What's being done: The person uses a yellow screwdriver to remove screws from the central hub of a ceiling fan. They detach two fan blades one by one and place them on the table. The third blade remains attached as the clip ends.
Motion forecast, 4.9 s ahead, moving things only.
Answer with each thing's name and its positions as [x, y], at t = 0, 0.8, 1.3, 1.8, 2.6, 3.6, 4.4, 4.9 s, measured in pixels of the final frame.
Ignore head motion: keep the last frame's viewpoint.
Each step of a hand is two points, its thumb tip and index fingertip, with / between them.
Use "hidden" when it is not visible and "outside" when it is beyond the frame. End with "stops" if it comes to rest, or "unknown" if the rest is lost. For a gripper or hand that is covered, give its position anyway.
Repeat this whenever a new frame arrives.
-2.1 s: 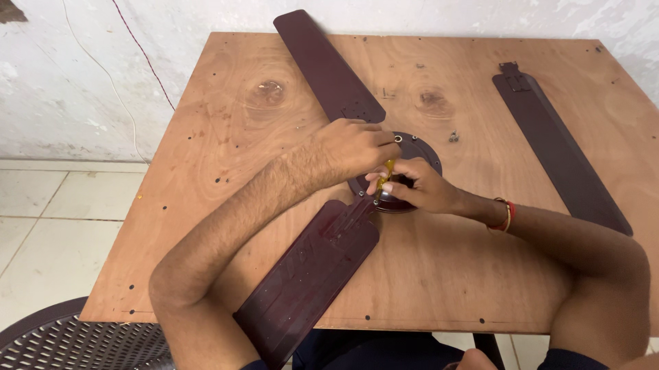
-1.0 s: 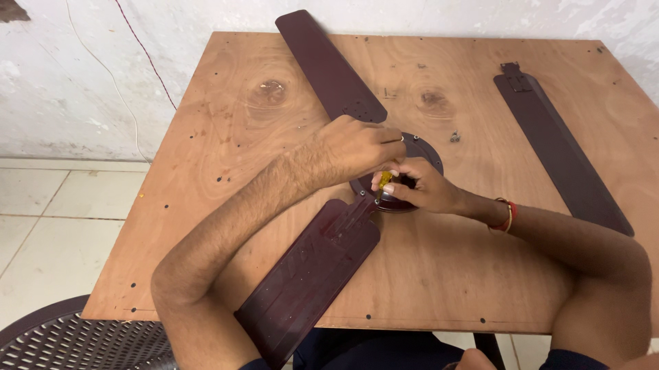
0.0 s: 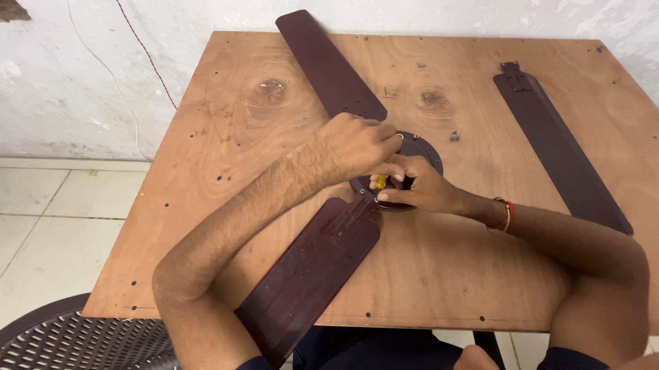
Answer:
yellow screwdriver: [383, 178] [384, 177] [383, 172] [383, 178] [381, 178] [413, 143] [426, 142] [427, 160]
left hand: [399, 175]/[379, 147] [394, 167]/[387, 148] [387, 182]/[393, 151] [411, 174]/[373, 152] [403, 175]/[384, 142] [369, 203]/[370, 185] [380, 153]/[390, 151] [401, 169]/[411, 145]
right hand: [380, 196]/[376, 182] [382, 191]/[369, 177] [382, 186]/[375, 183] [382, 189]/[375, 185] [383, 185]/[366, 177] [413, 153]/[400, 151] [419, 149]/[414, 143] [407, 159]/[400, 156]

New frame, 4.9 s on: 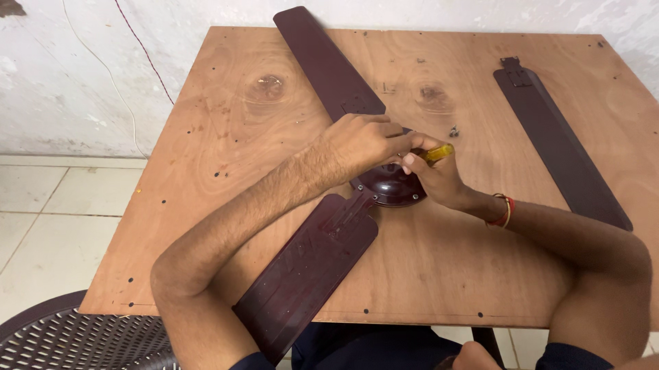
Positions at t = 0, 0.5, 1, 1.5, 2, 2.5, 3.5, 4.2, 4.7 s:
yellow screwdriver: [425, 155] [430, 154] [457, 103] [450, 114] [449, 79] [418, 109] [364, 161] [364, 161] [368, 154]
left hand: [399, 165]/[408, 140] [402, 155]/[411, 131] [348, 181]/[394, 137] [349, 182]/[393, 140] [397, 134]/[417, 117] [378, 146]/[395, 129] [366, 136]/[366, 124] [379, 145]/[349, 142] [364, 134]/[367, 121]
right hand: [405, 155]/[398, 152] [406, 148]/[403, 142] [454, 114]/[462, 108] [451, 126]/[458, 120] [439, 84]/[438, 77] [370, 165]/[371, 157] [362, 174]/[368, 161] [363, 176]/[367, 165] [366, 166]/[358, 163]

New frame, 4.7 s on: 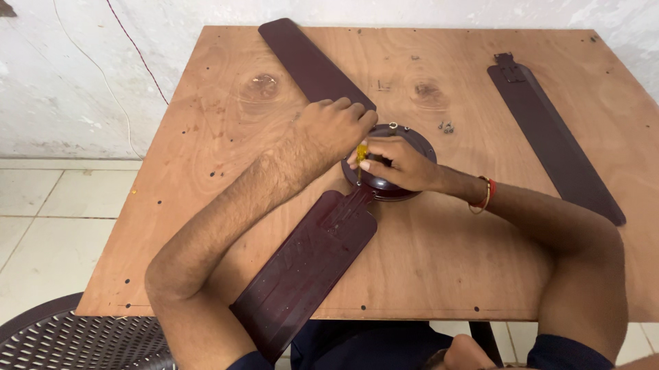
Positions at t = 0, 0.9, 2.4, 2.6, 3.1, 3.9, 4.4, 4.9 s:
left hand: [358, 133]/[361, 119] [358, 133]/[357, 122] [368, 141]/[360, 117] [365, 140]/[354, 116] [368, 143]/[361, 121] [377, 150]/[355, 126] [357, 136]/[361, 123] [359, 137]/[368, 123]
right hand: [361, 164]/[353, 161] [362, 172]/[355, 155] [359, 185]/[362, 172] [365, 192]/[357, 168] [363, 179]/[355, 170] stops

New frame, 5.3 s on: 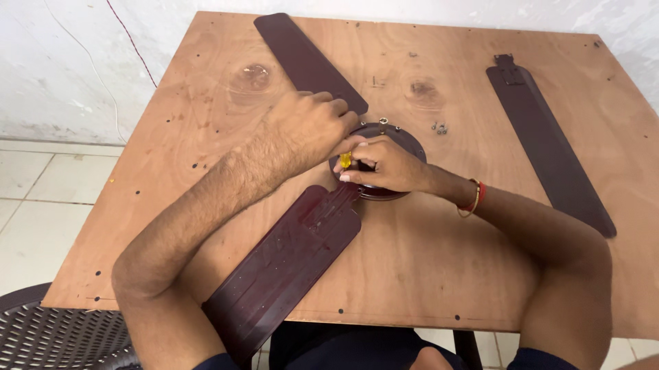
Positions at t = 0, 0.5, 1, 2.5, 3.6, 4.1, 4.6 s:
left hand: [356, 145]/[340, 125] [342, 141]/[338, 120] [345, 148]/[347, 120] [352, 134]/[321, 118] [350, 135]/[323, 118] stops
right hand: [344, 178]/[339, 168] [344, 177]/[338, 167] [344, 177]/[336, 164] [350, 181]/[353, 173] [352, 182]/[347, 177] [349, 184]/[342, 180] [347, 180]/[344, 175]

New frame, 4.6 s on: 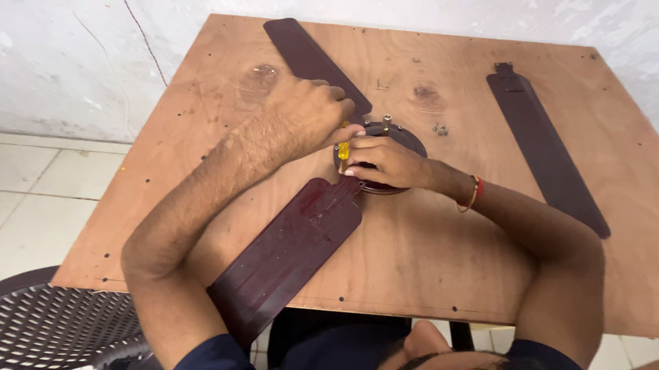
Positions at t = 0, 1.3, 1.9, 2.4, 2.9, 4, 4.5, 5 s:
yellow screwdriver: [344, 149] [347, 192] [320, 227] [347, 239] [353, 243] [369, 237] [372, 243] [372, 242]
maroon fan blade: [285, 256] [285, 256] [282, 270] [289, 281] [283, 287] stops
left hand: [357, 134]/[334, 115] [353, 172]/[331, 156] [339, 210]/[333, 202] [362, 219]/[348, 214] [360, 216]/[343, 212] [363, 208]/[361, 210] [367, 214]/[360, 217] [367, 213]/[359, 215]
right hand: [349, 175]/[347, 170] [359, 192]/[349, 181] [366, 194]/[352, 190] [392, 216]/[382, 205] [399, 219]/[392, 210] [408, 215]/[401, 208] [410, 217]/[406, 210] [407, 208]/[406, 205]

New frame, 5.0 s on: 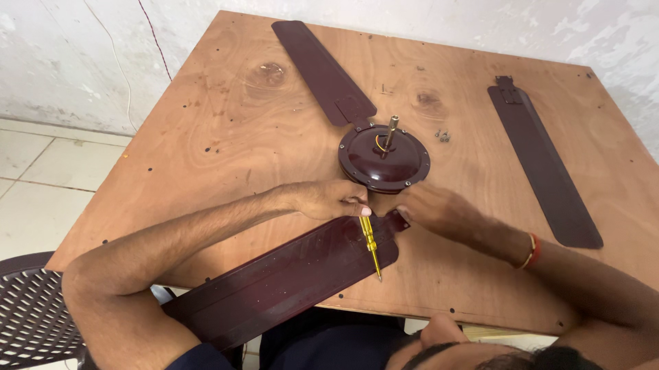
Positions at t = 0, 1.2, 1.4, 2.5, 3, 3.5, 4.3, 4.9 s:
yellow screwdriver: [371, 242] [377, 225] [369, 189] [374, 103] [414, 74] [420, 75] [398, 106] [395, 128]
maroon ceiling fan motor hub with blade: [384, 158] [384, 158] [384, 158] [384, 158] [383, 164] [386, 167] [402, 193] [403, 189]
left hand: [367, 212]/[359, 215] [373, 190]/[377, 198] [368, 153]/[376, 159] [378, 91]/[378, 80] [395, 141]/[379, 134] [406, 137]/[388, 134] [432, 164]/[406, 158] [404, 112]/[409, 96]
right hand: [407, 210]/[406, 207] [457, 131]/[456, 125] [470, 113]/[468, 109] [369, 105]/[379, 96] [405, 70]/[408, 60] [412, 65]/[410, 56] [395, 101]/[388, 94] [398, 123]/[393, 113]

